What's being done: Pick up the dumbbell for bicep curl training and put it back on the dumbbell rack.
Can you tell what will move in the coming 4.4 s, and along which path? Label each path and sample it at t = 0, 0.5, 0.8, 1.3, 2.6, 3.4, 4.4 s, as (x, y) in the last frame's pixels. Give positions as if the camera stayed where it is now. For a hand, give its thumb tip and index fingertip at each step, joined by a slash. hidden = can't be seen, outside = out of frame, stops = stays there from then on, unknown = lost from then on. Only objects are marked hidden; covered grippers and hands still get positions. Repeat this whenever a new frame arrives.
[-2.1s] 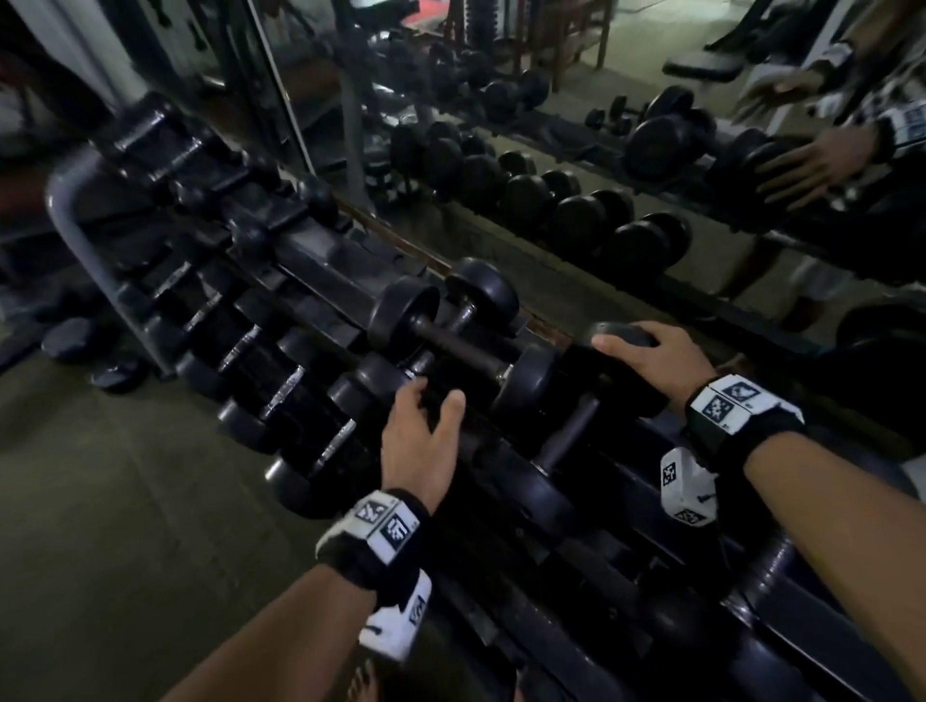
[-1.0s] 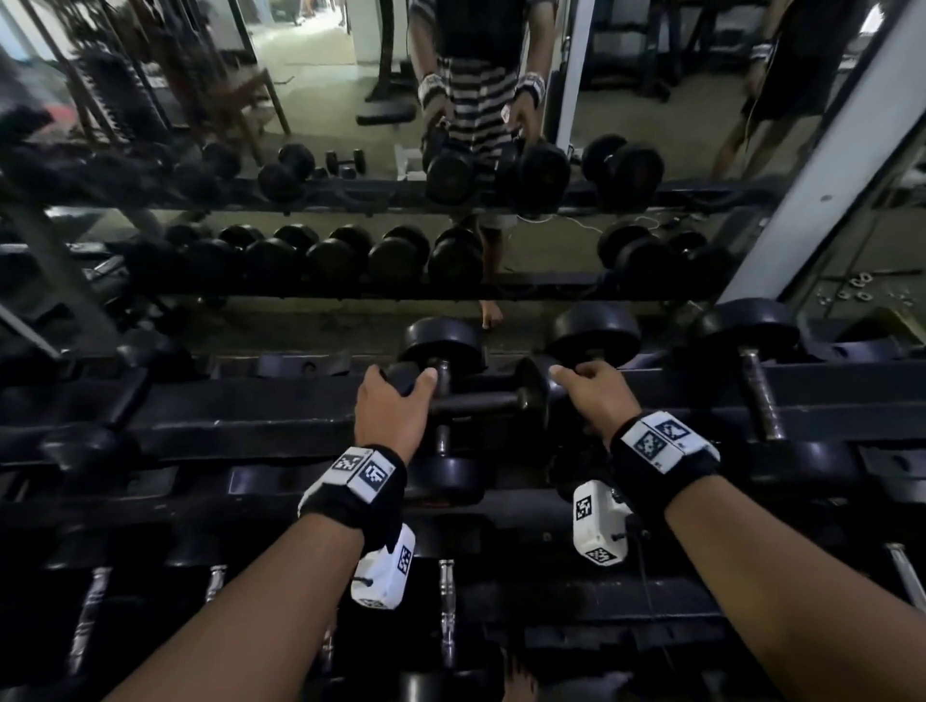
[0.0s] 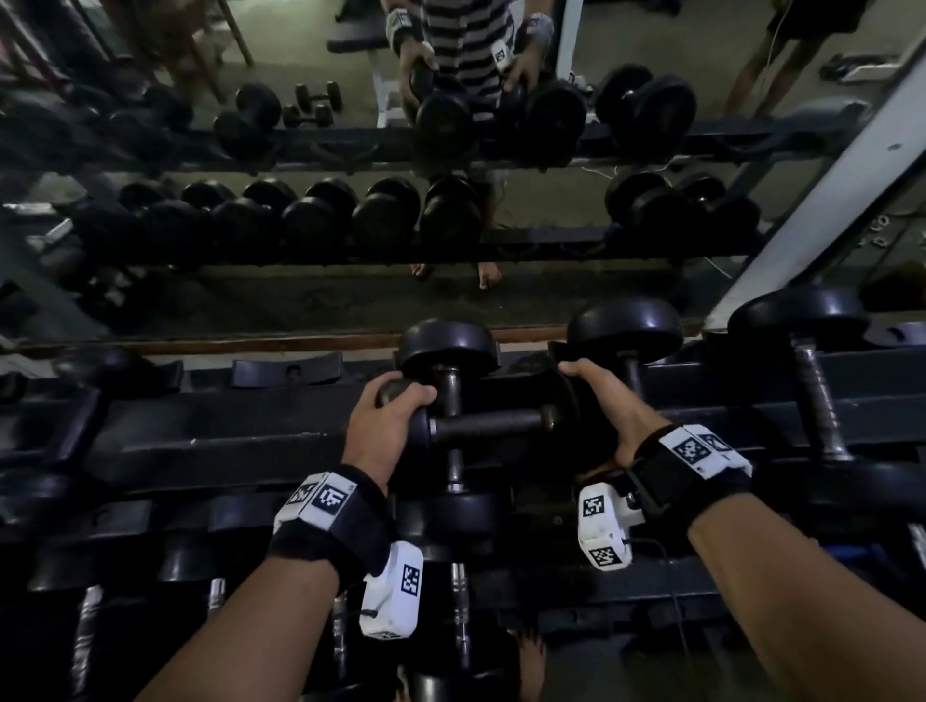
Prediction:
large black dumbbell with dark handle: (488, 424) (486, 426) (484, 409) (308, 389) (224, 413) (260, 433) (263, 434)
left hand: (436, 385)/(416, 373) (432, 395)/(415, 378) (421, 384)/(409, 372) (200, 411)/(161, 370) (166, 467)/(106, 472) (242, 486)/(177, 518) (252, 494)/(185, 528)
right hand: (549, 364)/(542, 401) (547, 376)/(556, 368) (549, 362)/(562, 345) (375, 323)/(381, 284) (248, 352)/(223, 326) (256, 371)/(216, 342) (258, 373)/(225, 348)

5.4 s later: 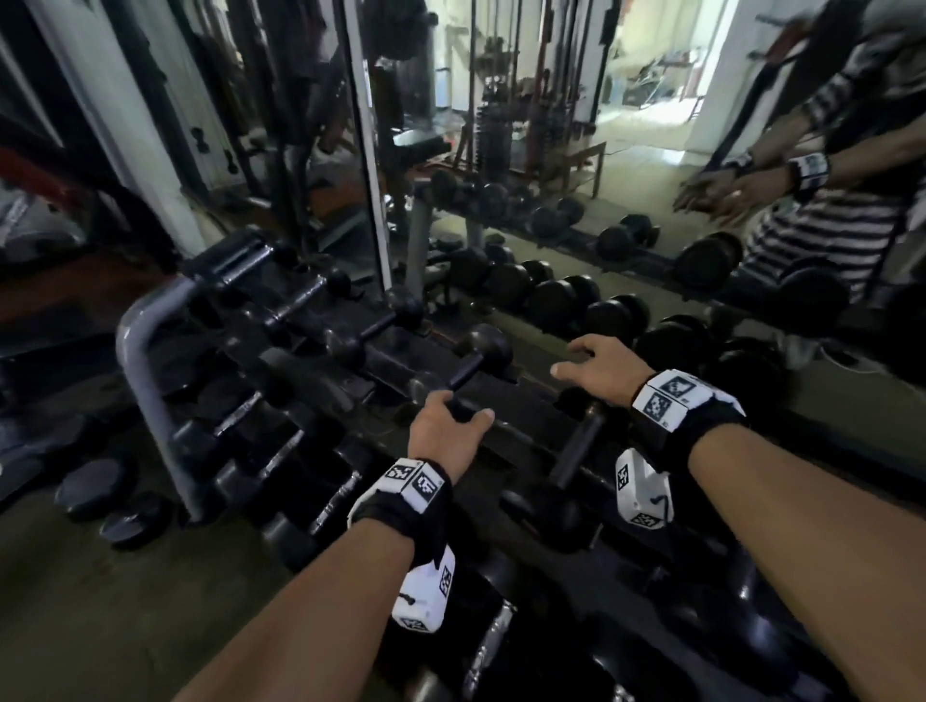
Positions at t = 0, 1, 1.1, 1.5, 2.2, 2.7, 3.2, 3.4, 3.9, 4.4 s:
small all-black dumbbell: (463, 372) (460, 368) (461, 370) (457, 372) (368, 327) (362, 315) (404, 334) stops
left hand: (489, 408)/(453, 395) (450, 365)/(407, 372) (452, 367)/(415, 373) (444, 366)/(418, 378) (331, 298)/(327, 279) (328, 280)/(328, 263) (381, 297)/(379, 283) stops
right hand: (549, 368)/(566, 347) (469, 331)/(486, 315) (468, 337)/(480, 326) (462, 344)/(473, 340) (379, 314)/(418, 321) (371, 299)/(413, 311) (421, 324)/(449, 343) (414, 329)/(438, 350) stops

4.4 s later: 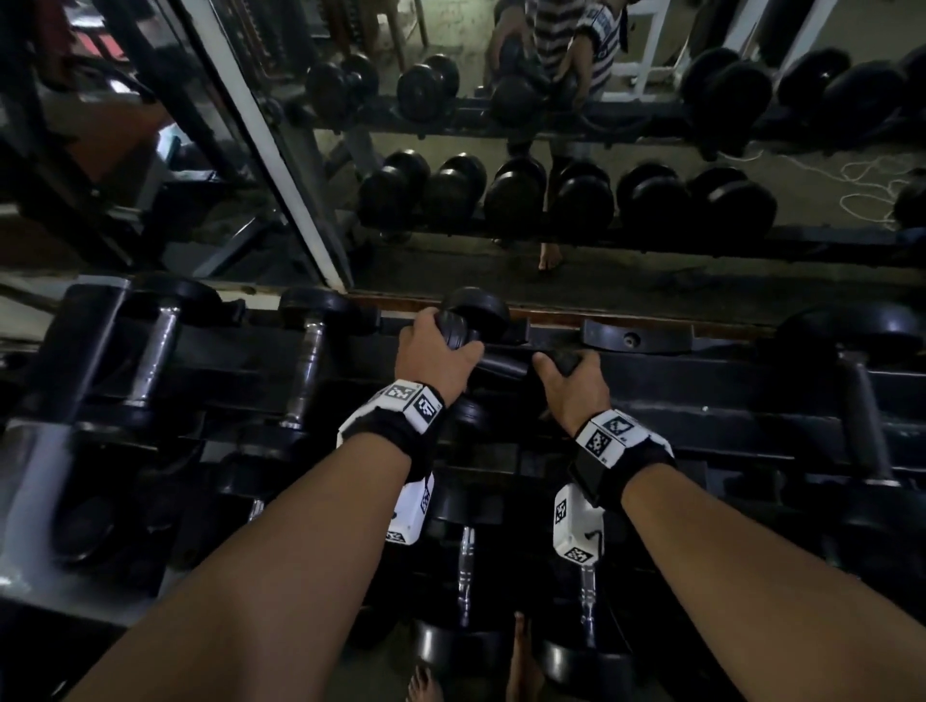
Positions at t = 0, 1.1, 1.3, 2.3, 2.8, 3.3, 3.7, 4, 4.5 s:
black dumbbell with worn metal handle: (305, 372) (297, 370) (312, 369) (302, 359) (213, 305) (317, 381) (555, 404) (730, 425) (736, 413)
left hand: (480, 340)/(436, 310) (238, 430)/(207, 425) (263, 406)/(238, 417) (257, 403)/(218, 386) (31, 250)/(71, 259) (121, 308)/(155, 288) (416, 323)/(427, 298) (637, 372)/(618, 353) (654, 372)/(627, 362)
right hand: (537, 353)/(567, 360) (286, 336)/(314, 327) (286, 306)/(318, 297) (270, 286)/(298, 302) (239, 232)/(257, 232) (373, 355)/(392, 334) (729, 397)/(729, 379) outside/(917, 368) (887, 344)/(848, 334)

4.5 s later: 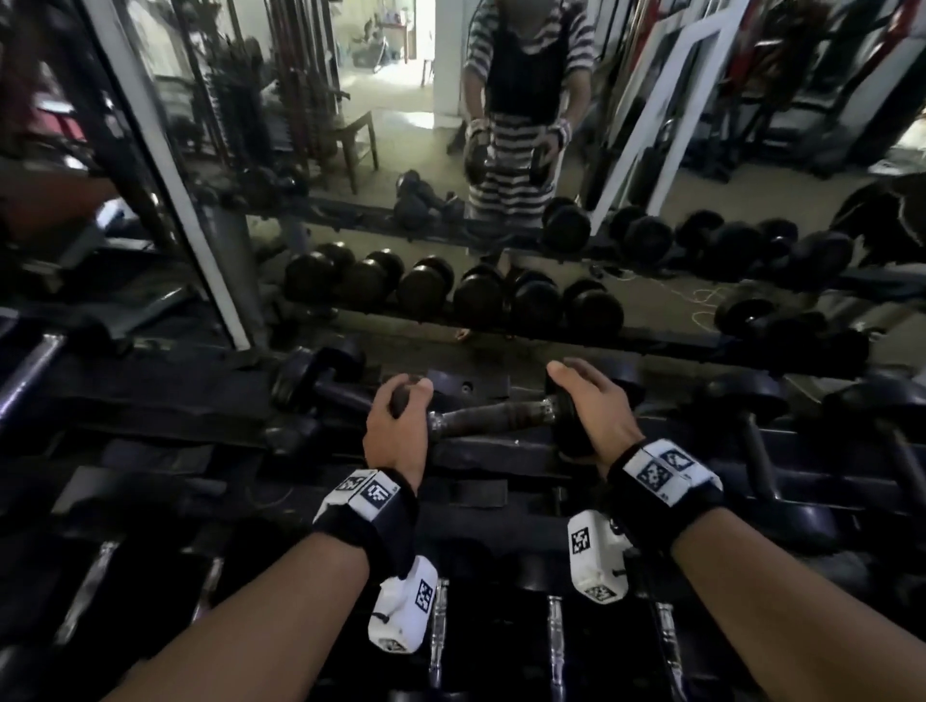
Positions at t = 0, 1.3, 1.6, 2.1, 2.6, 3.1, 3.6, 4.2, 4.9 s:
small all-black dumbbell: (344, 397) (344, 397) (344, 397) (344, 397) (344, 397) (344, 397) (362, 400) stops
black dumbbell with worn metal handle: (492, 418) (459, 416) (460, 416) (471, 426) (466, 428) (466, 416) stops
left hand: (422, 379)/(415, 377) (415, 441)/(391, 466) (417, 449)/(396, 466) (435, 461)/(412, 480) (435, 459)/(409, 481) (392, 377)/(359, 384) (331, 361)/(319, 348) (328, 353)/(311, 339) (338, 362)/(316, 360)
right hand: (548, 359)/(549, 361) (454, 366)/(444, 360) (449, 369)/(441, 363) (460, 376)/(442, 368) (453, 378)/(442, 367) (446, 361)/(442, 338) (403, 395)/(422, 387) (380, 388)/(413, 395) (380, 384)/(397, 388)

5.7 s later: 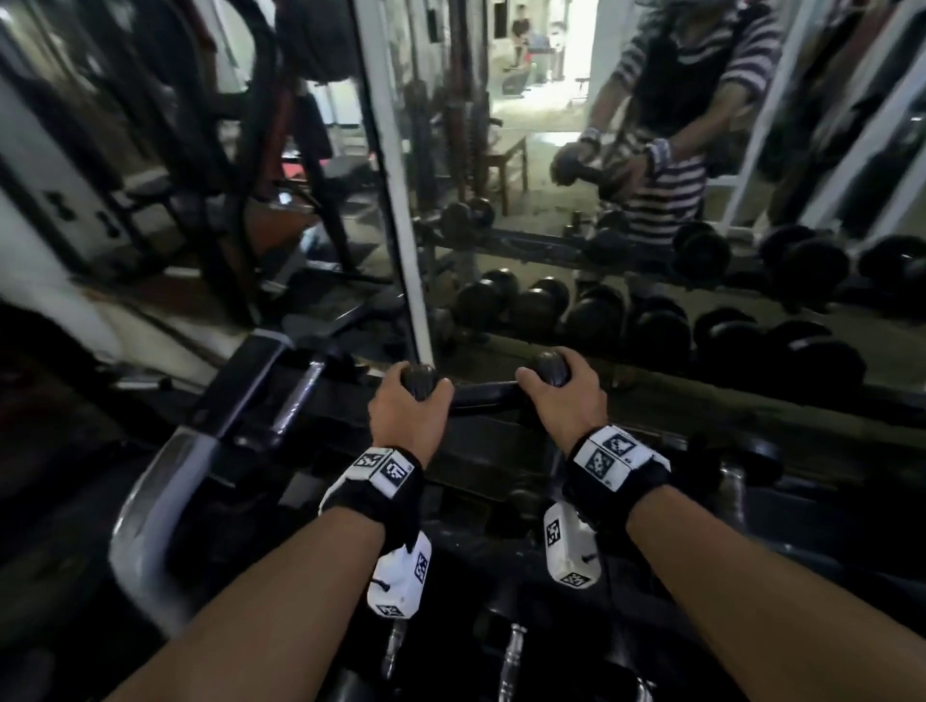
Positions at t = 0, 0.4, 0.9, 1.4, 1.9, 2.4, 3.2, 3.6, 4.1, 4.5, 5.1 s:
small all-black dumbbell: (485, 395) (412, 437) (408, 412) (414, 416) stops
small all-black dumbbell: (556, 449) (556, 449) (556, 449) (556, 449) (556, 449) (556, 449) (556, 449) (551, 455) (546, 450) (538, 452) (540, 417)
left hand: (446, 374)/(417, 363) (363, 426)/(343, 425) (365, 409)/(345, 415) (388, 418)/(344, 433) (400, 424)/(369, 439) (404, 420)/(373, 438) (475, 442)/(449, 432) (524, 453)/(489, 450) (535, 456)/(500, 468) (533, 458)/(505, 487) (526, 393)/(481, 398)
right hand: (523, 368)/(546, 355) (433, 401)/(451, 389) (413, 377)/(428, 362) (415, 382)/(420, 361) (418, 386)/(419, 364) (420, 386)/(421, 366) (534, 411)/(555, 388) (564, 423)/(575, 407) (550, 404)/(550, 389) (535, 412)/(537, 396) (565, 377)/(579, 374)

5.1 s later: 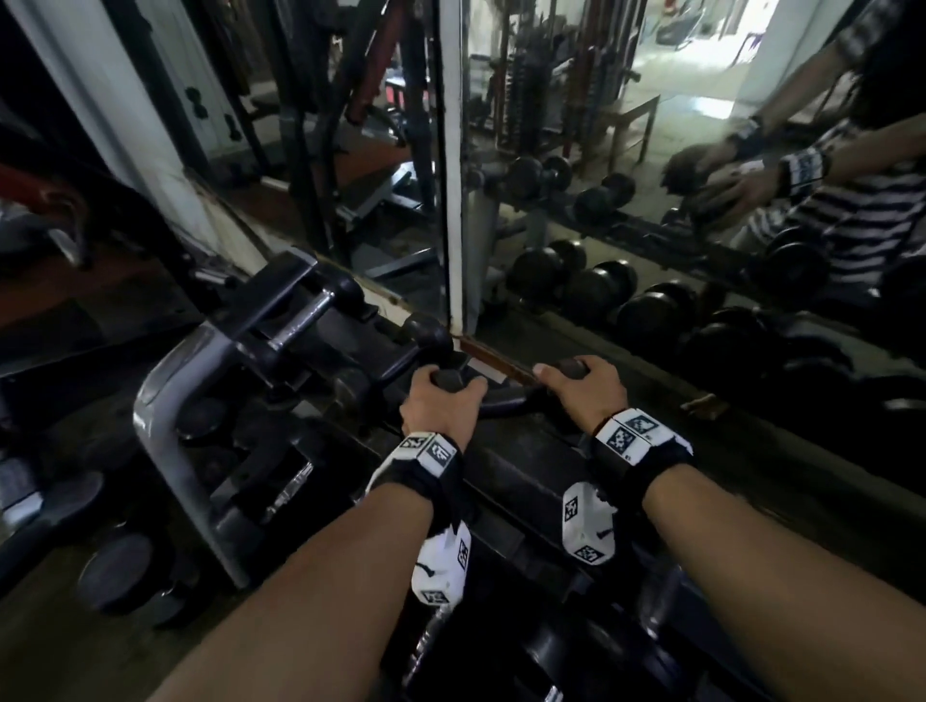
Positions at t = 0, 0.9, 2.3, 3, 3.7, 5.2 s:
small all-black dumbbell: (506, 400) (406, 371) (425, 383) (418, 378) (419, 380) (355, 344)
left hand: (480, 370)/(441, 364) (377, 326)/(380, 305) (407, 343)/(401, 327) (407, 341)/(399, 329) (405, 351)/(392, 323) (231, 318)/(227, 316)
right hand: (536, 365)/(560, 366) (440, 364)/(476, 384) (450, 381)/(470, 406) (446, 383)/(475, 401) (442, 383)/(477, 406) (277, 274)/(298, 286)

